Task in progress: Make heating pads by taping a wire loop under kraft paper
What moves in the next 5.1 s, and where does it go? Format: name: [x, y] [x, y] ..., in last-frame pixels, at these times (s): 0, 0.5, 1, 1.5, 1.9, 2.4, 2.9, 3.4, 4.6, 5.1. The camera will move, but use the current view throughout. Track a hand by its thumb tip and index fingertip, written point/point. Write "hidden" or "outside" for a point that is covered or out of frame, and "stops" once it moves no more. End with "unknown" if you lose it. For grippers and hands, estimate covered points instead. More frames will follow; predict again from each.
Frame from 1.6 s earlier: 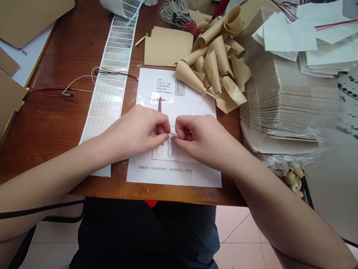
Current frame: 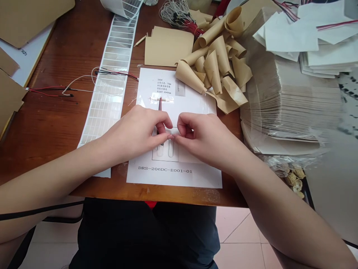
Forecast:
white heating wire loop with red and black leads: [166, 137] [166, 136] [164, 134] [162, 134] [162, 137] [162, 138] [163, 138] [164, 145] [163, 144] [163, 140]
left hand: [168, 135]/[170, 131] [166, 135]/[170, 134] [163, 134]/[165, 131] [158, 135]/[160, 133] [159, 144]/[157, 139] [159, 148]/[156, 144] [159, 149]/[155, 147] [158, 148]/[156, 148] [160, 147]/[156, 148] [158, 141]/[156, 144]
right hand: [176, 137]/[186, 138] [174, 136]/[179, 137] [171, 137]/[168, 140] [173, 139]/[168, 143] [173, 142]/[169, 144] [175, 139]/[170, 142] [173, 141]/[166, 146] [172, 145]/[170, 148] [167, 149]/[174, 145] [169, 149]/[170, 145]

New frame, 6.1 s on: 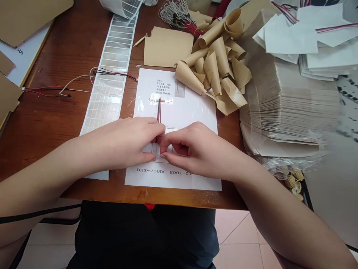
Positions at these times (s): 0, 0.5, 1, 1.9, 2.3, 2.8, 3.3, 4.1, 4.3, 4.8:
left hand: [152, 153]/[154, 148] [153, 153]/[154, 151] [152, 153]/[151, 150] [154, 151]/[152, 151] [154, 153]/[156, 155] [153, 154]/[157, 157] [152, 156]/[157, 157] [149, 159]/[151, 160] stops

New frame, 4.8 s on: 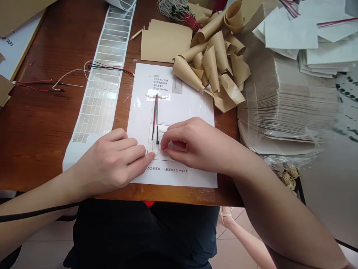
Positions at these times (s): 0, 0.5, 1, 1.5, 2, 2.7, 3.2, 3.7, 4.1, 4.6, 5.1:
left hand: [148, 157]/[146, 159] [151, 161]/[148, 160] [152, 161]/[150, 159] [150, 160]/[151, 159] [154, 159]/[153, 157] [153, 159]/[153, 159] [152, 157]/[153, 159] [151, 157]/[155, 157] [151, 158]/[155, 157] [151, 159]/[156, 157] [150, 151]/[157, 147]
right hand: [169, 148]/[165, 154] [169, 148]/[165, 153] [166, 144]/[165, 150] [167, 144]/[166, 150] [166, 143]/[166, 148] [169, 139]/[165, 145] [169, 137]/[165, 143] [168, 137]/[166, 141] stops

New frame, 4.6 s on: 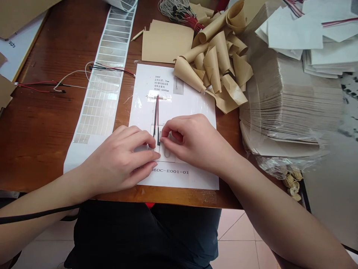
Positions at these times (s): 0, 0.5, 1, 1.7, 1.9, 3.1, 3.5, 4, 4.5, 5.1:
left hand: [152, 160]/[157, 159] [151, 152]/[158, 149] [148, 149]/[154, 148] [154, 156]/[153, 159] [153, 157]/[155, 159] [155, 160]/[152, 161] [154, 162]/[152, 161] [152, 160]/[159, 158] [150, 161]/[159, 158] [153, 154]/[158, 156]
right hand: [168, 140]/[167, 144] [167, 138]/[167, 142] [167, 138]/[167, 142] [168, 138]/[167, 143] [167, 138]/[166, 142] [166, 138]/[165, 142] [167, 136]/[166, 140] [171, 134]/[167, 138] [165, 136]/[169, 137] [164, 135]/[172, 134]

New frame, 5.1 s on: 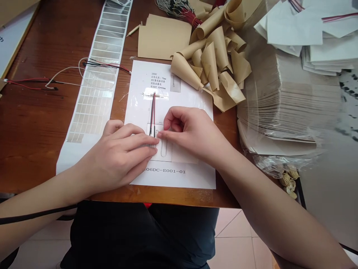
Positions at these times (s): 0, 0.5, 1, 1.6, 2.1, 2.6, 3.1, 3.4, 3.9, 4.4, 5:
white heating wire loop with red and black leads: [155, 133] [155, 133] [155, 133] [155, 132] [154, 132] [154, 132] [155, 136] [155, 134] [154, 109] [153, 105] [153, 106]
left hand: [148, 153]/[154, 155] [147, 148]/[159, 144] [153, 165]/[167, 153] [155, 170]/[162, 155] [150, 153]/[159, 143] [152, 149]/[163, 139] [148, 145]/[155, 146] [165, 154]/[173, 149] [178, 157]/[184, 135] [179, 157]/[186, 126] [179, 156]/[193, 124]
right hand: [161, 134]/[168, 133] [173, 103]/[188, 107] [169, 106]/[182, 112] [168, 106]/[180, 112] [164, 120]/[173, 121] [168, 110]/[177, 119] [171, 104]/[179, 110] [170, 106]/[178, 112] [181, 93]/[185, 102] [205, 63]/[208, 88] [198, 122]/[186, 121]

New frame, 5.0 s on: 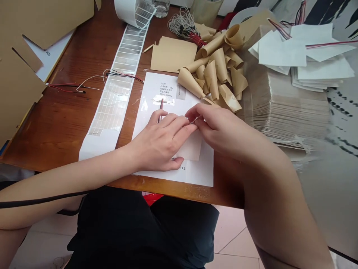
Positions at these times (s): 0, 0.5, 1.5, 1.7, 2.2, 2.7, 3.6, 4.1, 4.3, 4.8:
white heating wire loop with red and black leads: [161, 109] [160, 129] [161, 115] [161, 134] [161, 133] [161, 133] [162, 133] [159, 112] stops
long white strip of clear tape pieces: [120, 81] [120, 81] [120, 81] [120, 81] [120, 81] [121, 80] [123, 78] [122, 78] [118, 77] [117, 72]
left hand: [181, 153]/[194, 126] [188, 158]/[194, 161] [184, 149]/[186, 155] [141, 80]/[138, 77] [106, 144]/[105, 126] [103, 131]/[102, 134] [98, 130]/[101, 129] [108, 139]/[101, 118] [111, 141]/[103, 114] [116, 140]/[111, 124]
right hand: [199, 125]/[188, 123] [191, 130]/[192, 134] [188, 116]/[177, 120] [178, 116]/[174, 118] [170, 119]/[176, 128] [167, 123]/[172, 132] [166, 127]/[171, 136] [145, 131]/[146, 131] [129, 139]/[129, 133] [118, 134]/[123, 127]

